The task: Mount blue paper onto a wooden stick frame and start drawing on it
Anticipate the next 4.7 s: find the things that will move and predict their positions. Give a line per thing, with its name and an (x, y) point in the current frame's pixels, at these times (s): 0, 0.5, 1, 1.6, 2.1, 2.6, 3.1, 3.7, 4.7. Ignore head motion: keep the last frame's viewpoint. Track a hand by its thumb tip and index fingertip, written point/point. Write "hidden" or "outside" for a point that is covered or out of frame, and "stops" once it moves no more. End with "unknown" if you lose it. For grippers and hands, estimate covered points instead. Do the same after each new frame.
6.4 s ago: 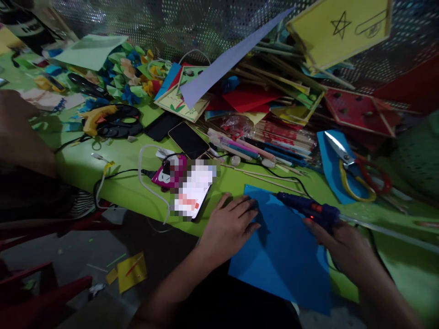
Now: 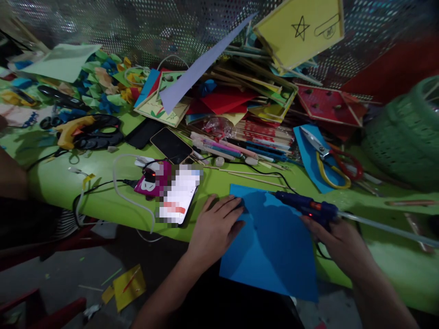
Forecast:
dark blue hot glue gun: (313, 207) (325, 211) (323, 210) (327, 212) (327, 212) (331, 216) (319, 212) (316, 211) (320, 212)
left hand: (243, 219)/(246, 210) (243, 219)/(247, 210) (242, 219)/(246, 210) (242, 219)/(247, 210) (244, 219)/(247, 204) (282, 259)/(287, 229) (275, 252)/(279, 230) (279, 241)/(281, 222) (278, 239)/(275, 230)
right hand: (300, 217)/(315, 236) (311, 219)/(322, 238) (310, 219)/(327, 243) (312, 221)/(329, 244) (313, 220)/(325, 240) (318, 224)/(330, 243) (307, 221)/(314, 235) (304, 221)/(316, 237) (308, 221)/(313, 233)

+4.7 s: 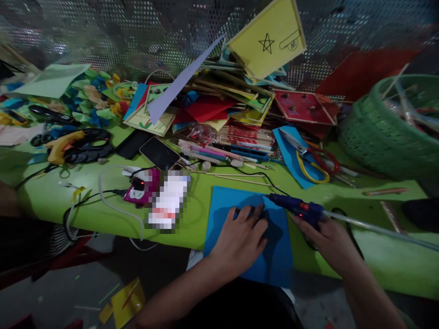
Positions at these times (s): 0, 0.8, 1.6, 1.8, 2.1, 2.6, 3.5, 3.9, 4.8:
dark blue hot glue gun: (302, 207) (311, 211) (326, 214) (326, 214) (317, 212) (318, 213) (324, 214) (330, 216) (328, 215)
left hand: (266, 237)/(263, 229) (267, 237)/(264, 224) (265, 230)/(270, 218) (264, 229)/(272, 217) stops
right hand: (291, 218)/(298, 228) (298, 219)/(313, 237) (308, 224)/(307, 230) (306, 223)/(314, 238) (301, 221)/(313, 238) (302, 220)/(313, 238) (304, 222)/(314, 238) (310, 224)/(322, 241) (308, 221)/(318, 238)

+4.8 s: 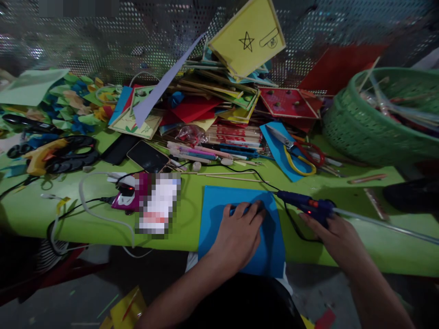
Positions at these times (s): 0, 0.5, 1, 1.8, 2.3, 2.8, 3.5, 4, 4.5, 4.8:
dark blue hot glue gun: (311, 206) (307, 205) (301, 204) (367, 210) (373, 205) (327, 198) stops
thin wooden stick: (232, 178) (232, 178) (232, 178) (232, 178) (232, 178) (232, 178) (225, 182) (228, 189) stops
left hand: (257, 225)/(265, 212) (257, 225)/(265, 212) (256, 225)/(265, 212) (255, 224)/(263, 212) (250, 228)/(259, 214) (227, 227)/(230, 207) (219, 221)/(219, 203) stops
right hand: (298, 213)/(309, 229) (296, 214)/(306, 229) (289, 213)/(303, 230) (348, 212)/(339, 224) (352, 209)/(349, 211) unknown

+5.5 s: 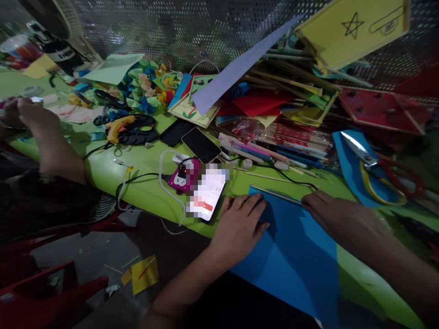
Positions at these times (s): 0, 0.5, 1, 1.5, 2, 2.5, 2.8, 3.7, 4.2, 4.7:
thin wooden stick: (280, 195) (280, 195) (283, 196) (295, 198) (296, 197) (293, 196) (292, 196) (291, 198) (290, 200) (285, 196)
left hand: (267, 222)/(267, 203) (267, 218)/(264, 194) (265, 215)/(262, 192) (262, 214)/(262, 190) stops
right hand: (313, 206)/(309, 210) (312, 205)/(308, 209) (309, 202)/(307, 206) (347, 234)/(332, 223) (334, 231)/(320, 210) (331, 229)/(319, 208) (334, 228)/(321, 210) (220, 225)/(221, 223) (333, 213)/(320, 202) (313, 219)/(303, 202)

